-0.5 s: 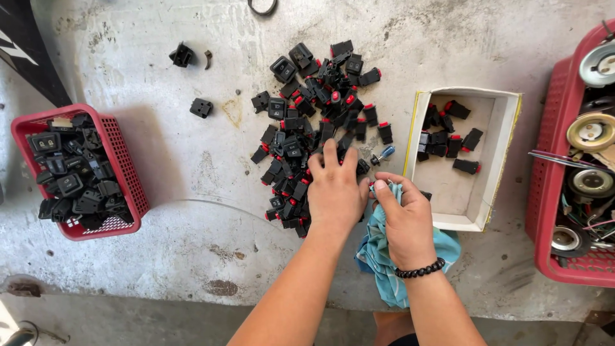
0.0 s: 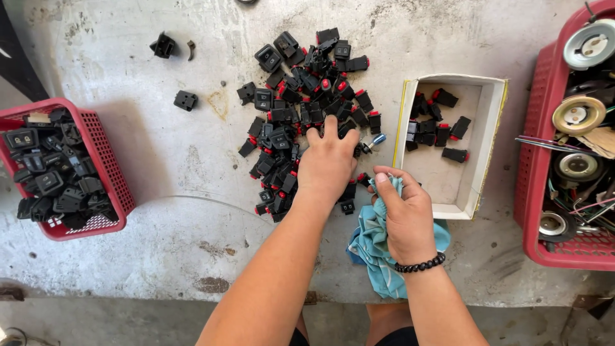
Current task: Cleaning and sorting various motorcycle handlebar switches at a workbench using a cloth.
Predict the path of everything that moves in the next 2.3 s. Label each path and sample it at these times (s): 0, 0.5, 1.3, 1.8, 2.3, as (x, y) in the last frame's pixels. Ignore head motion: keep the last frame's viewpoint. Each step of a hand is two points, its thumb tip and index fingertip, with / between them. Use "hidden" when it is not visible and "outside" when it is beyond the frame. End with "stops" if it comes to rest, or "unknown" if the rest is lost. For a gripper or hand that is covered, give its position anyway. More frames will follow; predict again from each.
light blue cloth: (382, 246) (380, 253) outside outside outside
handful of black switches with red buttons: hidden (340, 149) outside outside outside
left hand: (345, 156)/(346, 139) (355, 152)/(351, 143) outside outside outside
right hand: (381, 176)/(378, 167) (395, 176)/(389, 168) outside outside outside

